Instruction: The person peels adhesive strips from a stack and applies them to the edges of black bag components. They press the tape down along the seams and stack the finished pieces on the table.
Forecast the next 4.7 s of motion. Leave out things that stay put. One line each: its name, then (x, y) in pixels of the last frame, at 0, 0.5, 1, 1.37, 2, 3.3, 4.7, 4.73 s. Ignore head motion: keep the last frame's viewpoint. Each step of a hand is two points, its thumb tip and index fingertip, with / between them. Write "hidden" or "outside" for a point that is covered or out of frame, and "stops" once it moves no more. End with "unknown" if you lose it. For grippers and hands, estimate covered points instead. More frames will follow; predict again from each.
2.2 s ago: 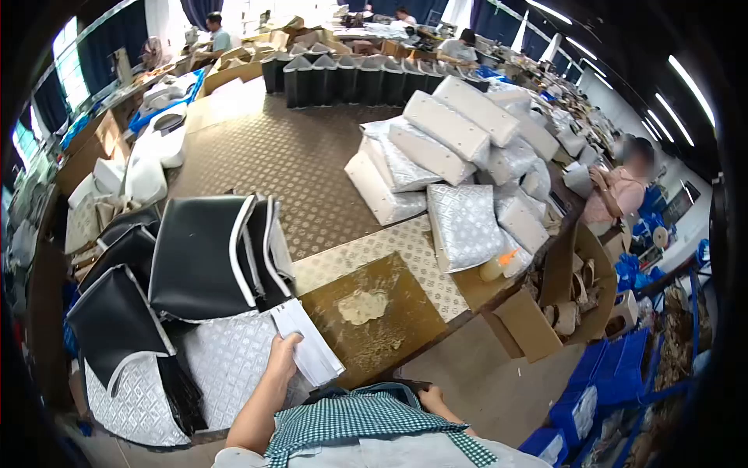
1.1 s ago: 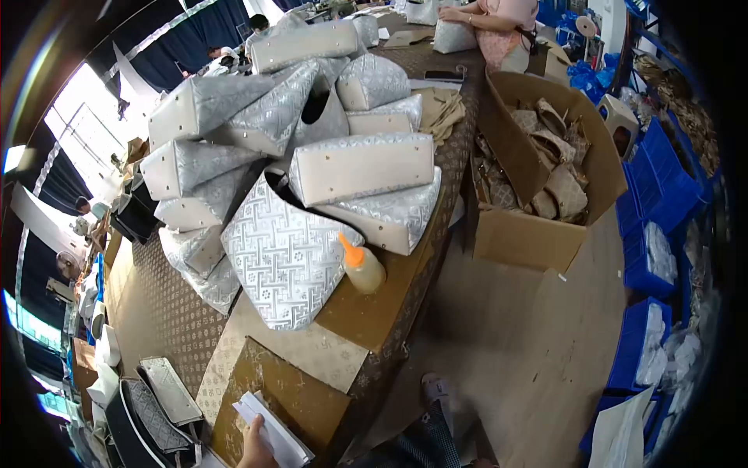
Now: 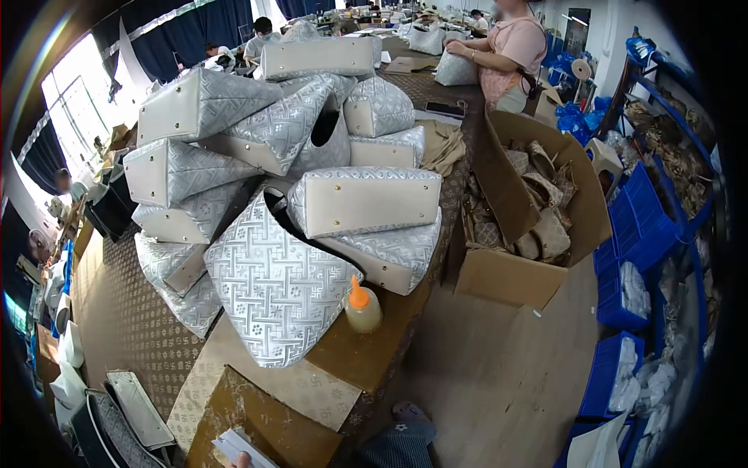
stack of white adhesive strips: (243, 452) (261, 457) (254, 451) (246, 449) (243, 450) (243, 456) outside outside
left hand: (236, 440)/(242, 438) (231, 451)/(238, 448) (228, 467)/(231, 456) (224, 465)/(226, 454) (218, 467)/(224, 454) (222, 464)/(224, 449) outside outside
right hand: (442, 434)/(441, 437) (432, 419)/(431, 422) (359, 448)/(354, 443) outside outside outside outside outside

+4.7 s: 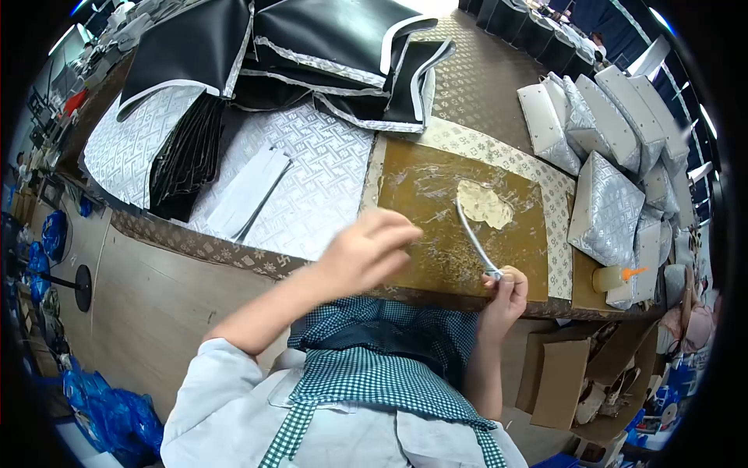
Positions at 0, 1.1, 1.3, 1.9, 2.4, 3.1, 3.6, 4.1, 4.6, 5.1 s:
silver patterned adhesive strip: (475, 240) (453, 276) hidden hidden hidden (556, 267) (526, 297) (500, 274) (485, 282) (497, 257)
silver patterned adhesive strip: hidden hidden hidden hidden hidden (432, 268) (307, 201) (299, 230) (306, 224) (306, 224)
left hand: (397, 253)/(412, 228) (466, 333)/(484, 319) (468, 326)/(487, 311) (473, 282)/(480, 275) (465, 279)/(470, 274) (414, 305)/(405, 296) (319, 140)/(316, 147) (320, 174)/(315, 180) (408, 204)/(400, 184) (473, 277)/(474, 269)
right hand: (509, 275)/(502, 275) (476, 329)/(471, 308) (479, 320)/(474, 302) (478, 282)/(477, 276) (466, 282)/(474, 273) (590, 271)/(585, 261) (565, 277)/(562, 271) (545, 263)/(543, 259) (533, 263)/(532, 258) (541, 249)/(539, 234)

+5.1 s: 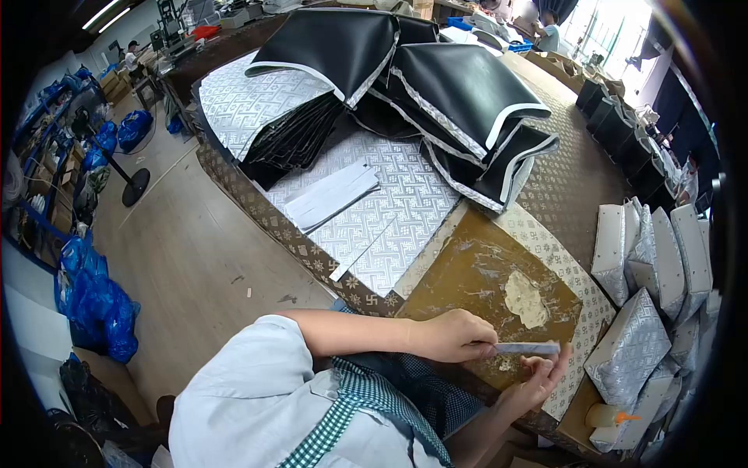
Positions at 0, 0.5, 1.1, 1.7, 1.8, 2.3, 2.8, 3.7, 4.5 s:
silver patterned adhesive strip: (514, 349) (510, 342) (531, 337) (539, 345) (536, 356) (533, 391) (530, 387) (528, 379) (522, 387)
black bag shell with silver lining: (462, 91) (462, 91) (478, 78) (566, 131) (579, 146) (639, 188) (595, 231) (599, 253) (599, 253)
black bag shell with silver lining: hidden hidden hidden (471, 116) (471, 116) (471, 116) (471, 116) (497, 114) (604, 187)
left hand: (485, 356)/(489, 350) (488, 350)/(497, 338) (492, 128)/(495, 138) (618, 64)/(616, 57) (643, 87)/(640, 79) (686, 135)/(686, 123) (609, 210)/(623, 197) (488, 54)/(484, 55) (666, 201)/(665, 197)
right hand: (554, 358)/(559, 345) (511, 344)/(503, 347) (536, 342)/(531, 344) (536, 350)/(538, 347) (535, 360)/(535, 359) (532, 393)/(536, 391) (531, 389)/(532, 390) (527, 382)/(526, 386) (518, 390)/(520, 390)

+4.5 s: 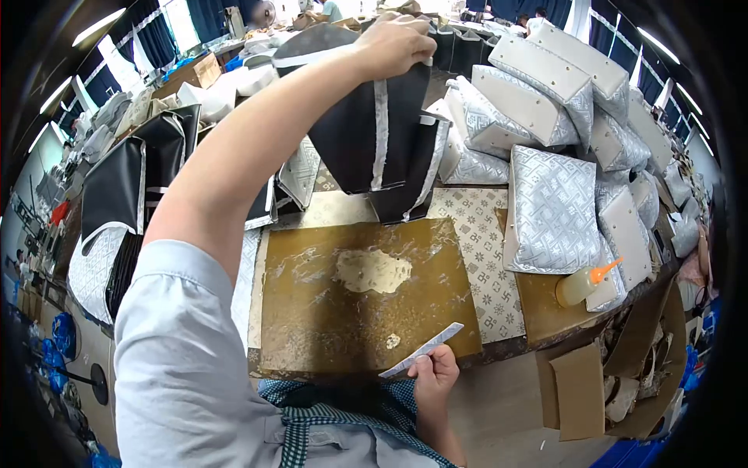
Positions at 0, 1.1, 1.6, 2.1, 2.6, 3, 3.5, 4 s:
silver patterned adhesive strip: (422, 351) (422, 347) (418, 345) (420, 343) (419, 346) (399, 383) (311, 359) (288, 331)
black bag shell with silver lining: (356, 111) (297, 163) stops
black bag shell with silver lining: hidden (234, 171) (232, 164) (202, 173) (201, 183) (229, 274) (225, 301) (229, 295)
left hand: (427, 56)/(424, 53) (248, 194)/(277, 188) (250, 200)/(253, 195) (189, 113)/(194, 102) (166, 115)/(174, 104) (188, 265)/(190, 257) (239, 301)/(220, 307) (238, 283)/(234, 296)
right hand: (421, 356)/(421, 356) (428, 347)/(426, 350) (424, 346)/(421, 349) (425, 346)/(424, 349) (425, 346)/(422, 350) (396, 385)/(400, 385) (310, 364)/(320, 366) (294, 342)/(303, 343)

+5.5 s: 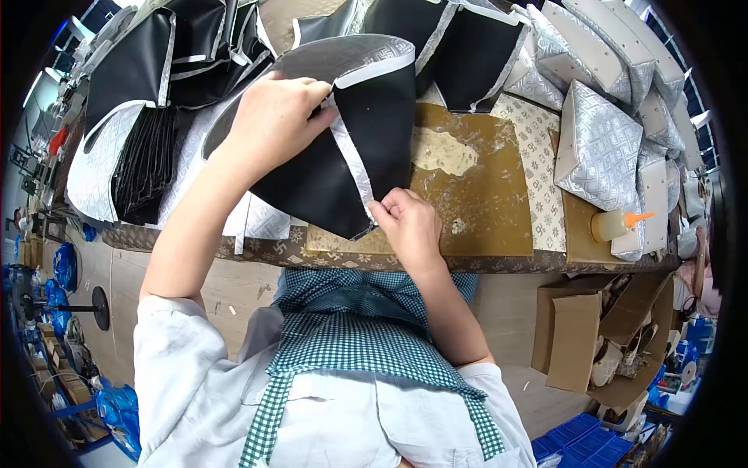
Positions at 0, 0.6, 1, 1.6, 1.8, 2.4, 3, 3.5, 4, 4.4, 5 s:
silver patterned adhesive strip: (351, 158) (336, 144) (336, 143) (347, 217) (325, 212) hidden hidden hidden hidden hidden hidden
silver patterned adhesive strip: (243, 222) (243, 222) (243, 222) (243, 222) (243, 222) (243, 222) (238, 208) (253, 212) (433, 238) (453, 177) (450, 150)
black bag shell with silver lining: (325, 140) (324, 147) (323, 152) (329, 165) (325, 175) (380, 121) stops
left hand: (332, 111)/(308, 103) (317, 118)/(308, 108) (321, 120)/(315, 108) (308, 165)/(311, 130) (309, 42)/outside (320, 6)/outside (248, 163)/(250, 153) (241, 179)/(235, 174) (372, 125)/(376, 74) (428, 85)/(418, 73) (435, 110)/(430, 86)
right hand: (373, 208)/(389, 209) (344, 202)/(349, 172) (330, 208)/(339, 167) (461, 233)/(456, 222) (471, 228)/(470, 209) (426, 242)/(440, 201) (390, 249)/(388, 235) (358, 261)/(355, 242) (434, 246)/(439, 247) (442, 169)/(443, 181) (441, 168)/(444, 178)

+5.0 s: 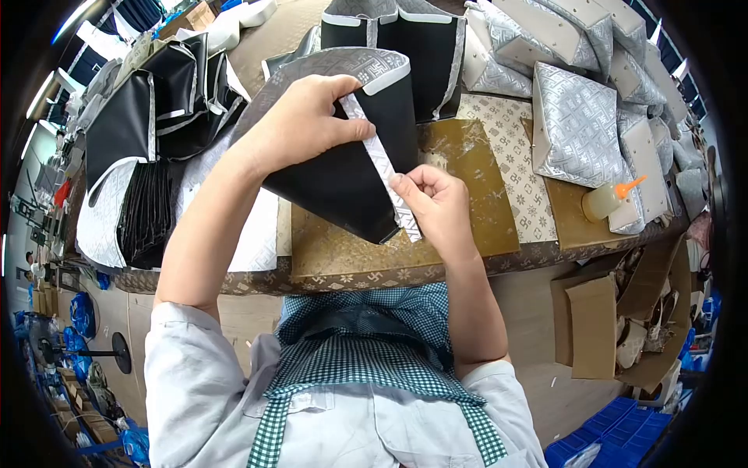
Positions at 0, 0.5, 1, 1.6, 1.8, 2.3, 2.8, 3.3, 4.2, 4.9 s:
silver patterned adhesive strip: (381, 164) (376, 163) (366, 162) (347, 161) (352, 162) (365, 174) (375, 260) hidden hidden hidden
black bag shell with silver lining: (339, 150) (338, 151) (339, 154) (333, 175) (336, 175) (330, 176) (344, 187) (510, 150) (484, 128) (484, 128)
black bag shell with silver lining: (290, 53) (290, 53) (290, 53) (290, 53) (290, 53) (290, 53) (290, 53) (290, 53) (281, 84) (260, 66)
left hand: (368, 129)/(362, 108) (357, 121)/(351, 91) (344, 120)/(335, 99) (332, 141)/(328, 129) (339, 141)/(336, 131) (332, 137)/(329, 125) (362, 242)/(333, 214) (502, 359)/(511, 353) (248, 117)/(246, 122) (237, 35)/(235, 41)
right hand: (394, 182)/(401, 190) (399, 198)/(405, 202) (398, 212)/(407, 210) (353, 229)/(364, 192) (348, 218)/(363, 185) (371, 262)/(386, 214) (373, 288)/(441, 183) (472, 278)/(517, 242) (408, 216)/(412, 176) (404, 215)/(403, 201)

